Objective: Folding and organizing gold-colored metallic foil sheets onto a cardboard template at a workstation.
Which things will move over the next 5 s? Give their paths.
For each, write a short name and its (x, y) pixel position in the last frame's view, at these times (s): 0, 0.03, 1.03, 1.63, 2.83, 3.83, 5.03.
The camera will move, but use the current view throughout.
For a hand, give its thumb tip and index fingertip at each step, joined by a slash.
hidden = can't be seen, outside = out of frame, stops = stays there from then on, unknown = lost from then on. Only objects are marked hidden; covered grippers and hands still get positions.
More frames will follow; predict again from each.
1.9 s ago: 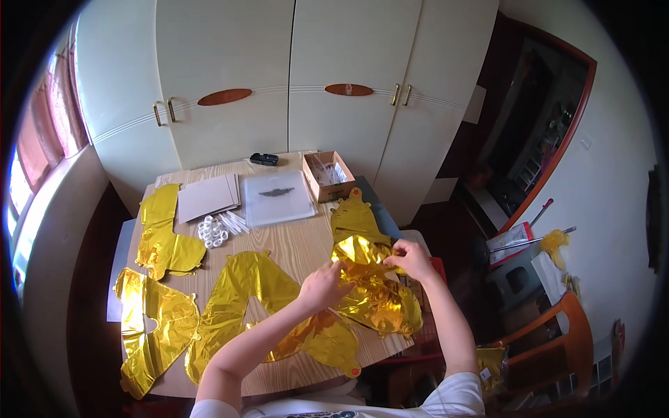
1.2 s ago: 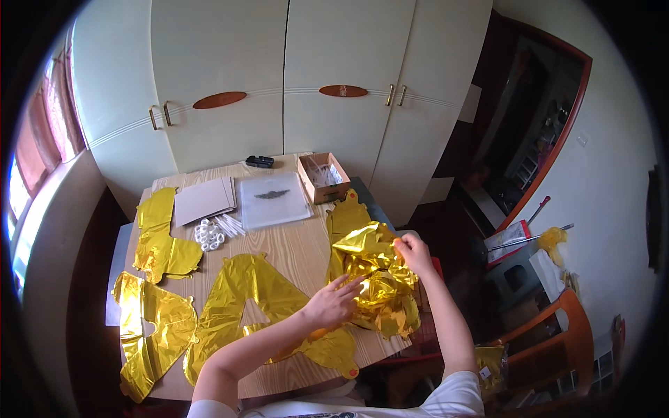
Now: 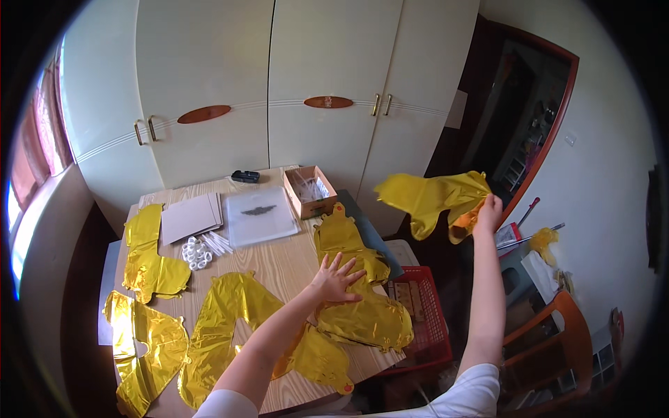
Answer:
gold foil letter balloon with orange valve: (437, 196) (439, 194) (310, 317) (296, 326) (281, 338) (260, 339) (259, 336)
left hand: (361, 299)/(364, 270) (361, 299)/(363, 269) (272, 296)/(275, 280) (288, 328)/(287, 301) (254, 331)/(259, 312) (258, 349)/(247, 318) (255, 345)/(243, 313)
right hand: (490, 194)/(487, 193) (490, 192)/(487, 192) (289, 383)/(277, 383) (282, 400)/(267, 396) (285, 408)/(280, 403) (304, 361)/(299, 347) (302, 340)/(294, 323)

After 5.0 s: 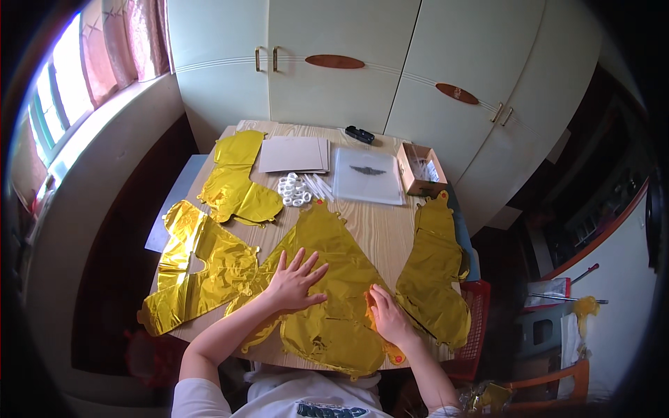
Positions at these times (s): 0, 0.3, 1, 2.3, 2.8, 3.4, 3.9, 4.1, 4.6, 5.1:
gold foil L-shaped balloon: (231, 183) (231, 183) (231, 183) (229, 183) (225, 186) (227, 184) (226, 185) (225, 183) (230, 175) (228, 170)
left hand: (325, 298)/(325, 263) (325, 299)/(325, 263) (326, 298)/(325, 263) (247, 212)/(249, 210) (244, 206)/(242, 206) (243, 207)/(243, 207) (245, 211)/(243, 208) (246, 211)/(243, 207) (238, 199)/(236, 198) (209, 144)/(210, 144)
right hand: (372, 309)/(373, 290) (371, 310)/(373, 290) (350, 325)/(351, 303) (267, 213)/(271, 207) (260, 219)/(260, 211) (264, 212)/(269, 207) (266, 202)/(267, 198) (258, 198)/(261, 197) (254, 229)/(253, 212) (250, 228)/(250, 211)

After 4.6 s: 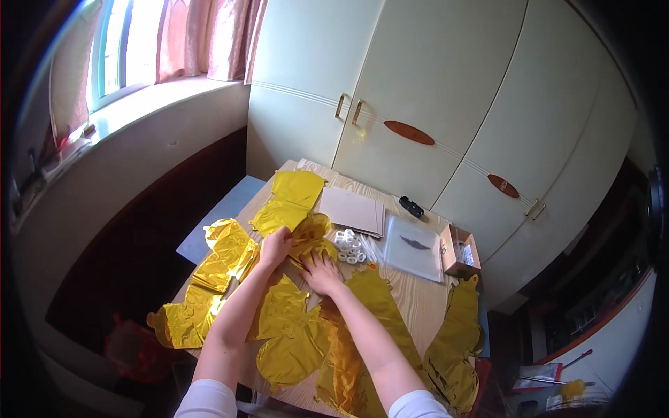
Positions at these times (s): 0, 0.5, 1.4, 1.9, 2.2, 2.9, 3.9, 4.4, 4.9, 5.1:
gold foil L-shaped balloon: (290, 212) (293, 207) (351, 185) (385, 358) (364, 369) (360, 390) (383, 365) (377, 362) stops
left hand: (292, 238)/(289, 236) (282, 175)/(282, 176) (313, 185)/(306, 184) (357, 385)/(371, 372) (361, 414)/(382, 398) (284, 370)/(315, 381) (357, 292)/(352, 274) (359, 310)/(361, 275) (362, 351)/(367, 317) (360, 352)/(366, 318)
right hand: (300, 272)/(302, 255) (297, 270)/(299, 253) (293, 272)/(302, 250) (374, 361)/(353, 353) (371, 415)/(350, 402) (390, 413)/(359, 398) (402, 408)/(399, 401) (386, 413)/(387, 406) (387, 417)/(389, 409) (404, 417)/(402, 414)

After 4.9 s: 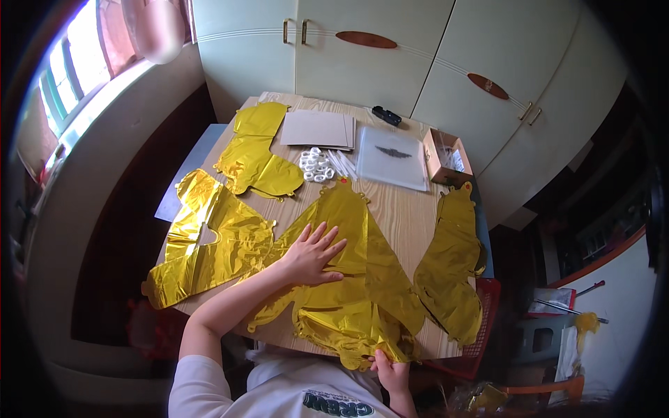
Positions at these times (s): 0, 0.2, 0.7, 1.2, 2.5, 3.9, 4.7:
right hand: (377, 352)/(379, 342) (397, 351)/(396, 347) (403, 325)/(406, 315) (374, 279)/(375, 263) (370, 272)/(380, 256) (370, 269)/(375, 267) (360, 277)/(359, 257)

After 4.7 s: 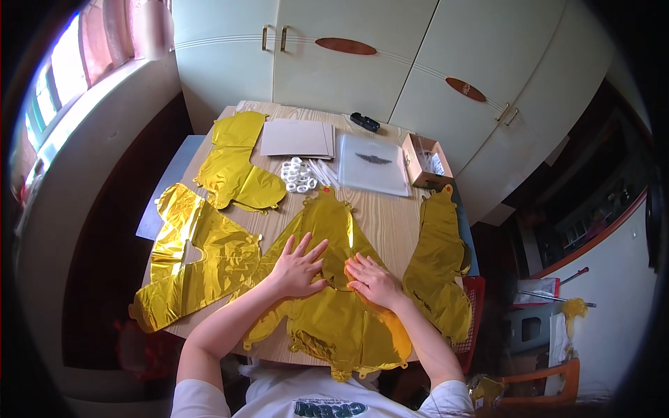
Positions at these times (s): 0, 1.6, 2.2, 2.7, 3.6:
left hand: (325, 283)/(320, 262) (343, 281)/(349, 252) (343, 287)/(352, 247) (343, 290)/(352, 248) unknown
right hand: (350, 286)/(347, 266) (346, 294)/(351, 235) (397, 348)/(416, 340) (384, 371)/(382, 372) (336, 364)/(338, 359)

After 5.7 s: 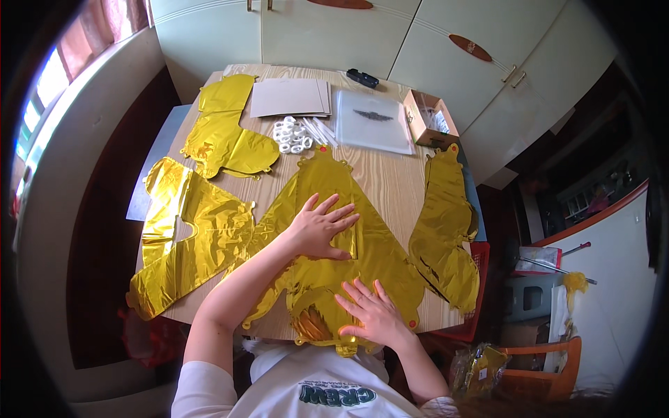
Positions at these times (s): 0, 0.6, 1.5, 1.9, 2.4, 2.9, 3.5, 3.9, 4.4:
right hand: (341, 332)/(337, 296) (345, 327)/(353, 281) (357, 343)/(364, 339) (358, 342)/(360, 328) (352, 328)/(354, 307) (348, 333)/(352, 292) (349, 337)/(350, 280) (347, 338)/(351, 277) (358, 348)/(351, 325)

